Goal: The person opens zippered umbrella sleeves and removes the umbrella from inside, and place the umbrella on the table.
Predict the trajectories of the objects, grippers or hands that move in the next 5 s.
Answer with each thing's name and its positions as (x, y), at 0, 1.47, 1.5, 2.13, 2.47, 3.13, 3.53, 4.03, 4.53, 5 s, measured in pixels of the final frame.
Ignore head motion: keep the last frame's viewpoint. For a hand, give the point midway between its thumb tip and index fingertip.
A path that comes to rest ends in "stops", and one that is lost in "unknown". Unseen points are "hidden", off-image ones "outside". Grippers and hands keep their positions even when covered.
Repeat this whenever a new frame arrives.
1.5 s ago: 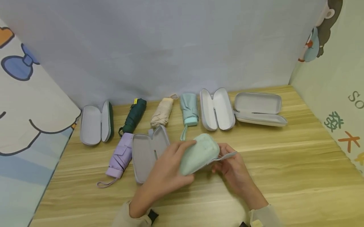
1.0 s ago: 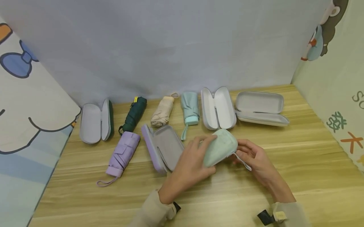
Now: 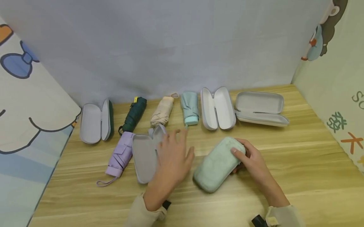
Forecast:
purple folded umbrella: (120, 154) (120, 155) (120, 155) (88, 171) (69, 173) (65, 173) stops
purple case with grey lining: (152, 155) (152, 155) (152, 155) (152, 155) (152, 155) (152, 155) (152, 155) (154, 156) (124, 164) (101, 165)
left hand: (189, 137) (127, 151) (127, 151) (97, 164) (79, 166) unknown

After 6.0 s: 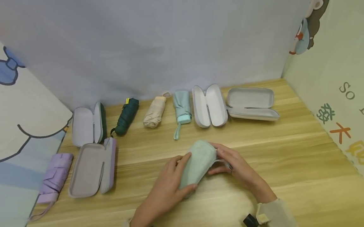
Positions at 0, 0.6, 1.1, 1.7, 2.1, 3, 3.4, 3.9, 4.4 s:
mint green zippered case: (196, 166) (190, 165) (187, 165) (188, 166) (188, 166) stops
left hand: (191, 165) (187, 163) (184, 162) (185, 164) (185, 165) (182, 164) (182, 165) (183, 166) (184, 169)
right hand: (208, 145) (203, 151) (203, 158) (202, 162) (204, 163) (203, 164) (204, 164) (206, 162) (208, 161)

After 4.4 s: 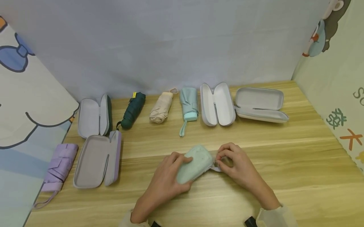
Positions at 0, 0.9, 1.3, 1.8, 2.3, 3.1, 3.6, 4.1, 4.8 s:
mint green zippered case: (191, 166) (193, 179) (193, 179) (193, 179) (193, 179) (187, 170) (180, 161) (182, 161) (183, 162)
left hand: (189, 167) (192, 181) (198, 182) (197, 183) (197, 183) (179, 163) (178, 145) (182, 155) (182, 154)
right hand: (213, 159) (212, 159) (212, 159) (209, 158) (201, 156) (201, 160) (190, 173) (188, 171) (188, 176)

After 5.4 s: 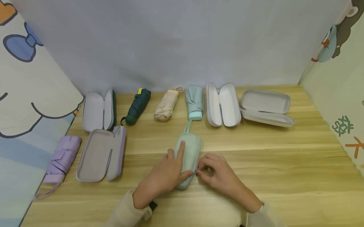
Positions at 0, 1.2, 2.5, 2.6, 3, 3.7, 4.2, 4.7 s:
mint green zippered case: (186, 161) (189, 168) (192, 169) (192, 169) (197, 178) (195, 170) (189, 166) (184, 166)
left hand: (186, 155) (187, 167) (189, 170) (189, 171) (192, 180) (189, 164) (172, 148) (183, 144)
right hand: (195, 170) (207, 157) (212, 151) (212, 152) (209, 158) (210, 157) (205, 164) (196, 175)

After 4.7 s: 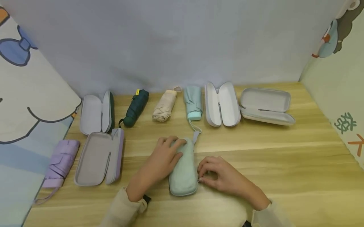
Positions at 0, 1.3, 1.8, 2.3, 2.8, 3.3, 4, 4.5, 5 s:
mint green zippered case: (183, 167) (195, 177) (201, 176) (200, 163) (199, 162) (201, 162) (203, 157) (204, 154) (204, 154)
left hand: (182, 145) (193, 158) (187, 165) (185, 159) (183, 154) (182, 145) (194, 162) (199, 167) (204, 166)
right hand: (196, 176) (203, 160) (209, 152) (203, 156) (201, 158) (206, 152) (218, 142) (221, 140) (223, 137)

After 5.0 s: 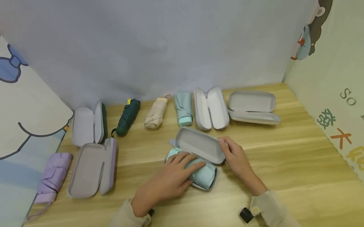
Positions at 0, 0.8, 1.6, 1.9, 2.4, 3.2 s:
mint green zippered case: (196, 157) (197, 158) (194, 165) stops
light teal folded umbrella: (192, 168) (193, 169) (180, 154) (160, 139) (149, 139) (144, 145)
left hand: (197, 168) (196, 167) (183, 151) (165, 135) (152, 133) (150, 143)

